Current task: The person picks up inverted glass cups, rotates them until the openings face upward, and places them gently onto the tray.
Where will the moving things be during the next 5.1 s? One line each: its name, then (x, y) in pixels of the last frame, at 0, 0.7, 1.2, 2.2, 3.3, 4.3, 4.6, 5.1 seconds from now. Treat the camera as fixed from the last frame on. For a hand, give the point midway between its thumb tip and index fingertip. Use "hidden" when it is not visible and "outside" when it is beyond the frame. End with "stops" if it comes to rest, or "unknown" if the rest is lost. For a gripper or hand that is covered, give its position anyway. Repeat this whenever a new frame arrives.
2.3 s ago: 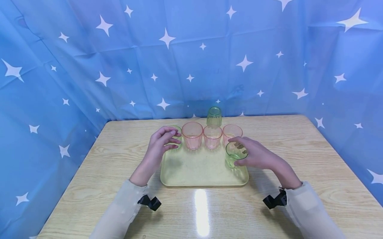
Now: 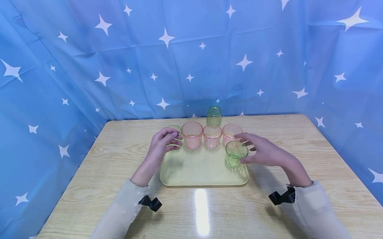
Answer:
green glass cup: (214, 117) (214, 117) (214, 117) (214, 117) (215, 118) (223, 107) (226, 105) (228, 109)
left hand: (182, 133) (175, 135) (165, 146) (170, 156) (168, 159) stops
right hand: (242, 150) (246, 145) (246, 135) (225, 102) (214, 115) (226, 103) (230, 101) (234, 104)

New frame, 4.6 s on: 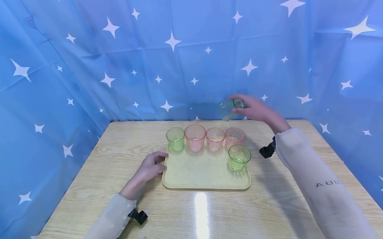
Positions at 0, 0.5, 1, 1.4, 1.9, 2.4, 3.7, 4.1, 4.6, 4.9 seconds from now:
green glass cup: (231, 109) (233, 113) (234, 118) (233, 123) (232, 127) (231, 130) (226, 136) (221, 139) (216, 143) (213, 141)
left hand: (171, 161) (171, 162) (171, 161) (171, 161) (171, 161) (171, 162) (205, 150) (212, 143) (212, 144) (209, 141)
right hand: (234, 105) (239, 108) (244, 114) (245, 120) (244, 124) (243, 127) (239, 132) (234, 135) (230, 140) (233, 138)

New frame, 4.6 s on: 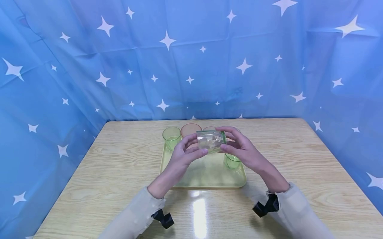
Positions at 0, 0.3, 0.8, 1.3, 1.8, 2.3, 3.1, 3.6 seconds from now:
green glass cup: (211, 141) (208, 139) (202, 142) (204, 152) (210, 157) stops
left hand: (207, 142) (204, 139) (202, 139) (209, 148) (217, 153) (218, 151) (194, 148) (172, 142)
right hand: (224, 138) (227, 136) (253, 136) (246, 157) stops

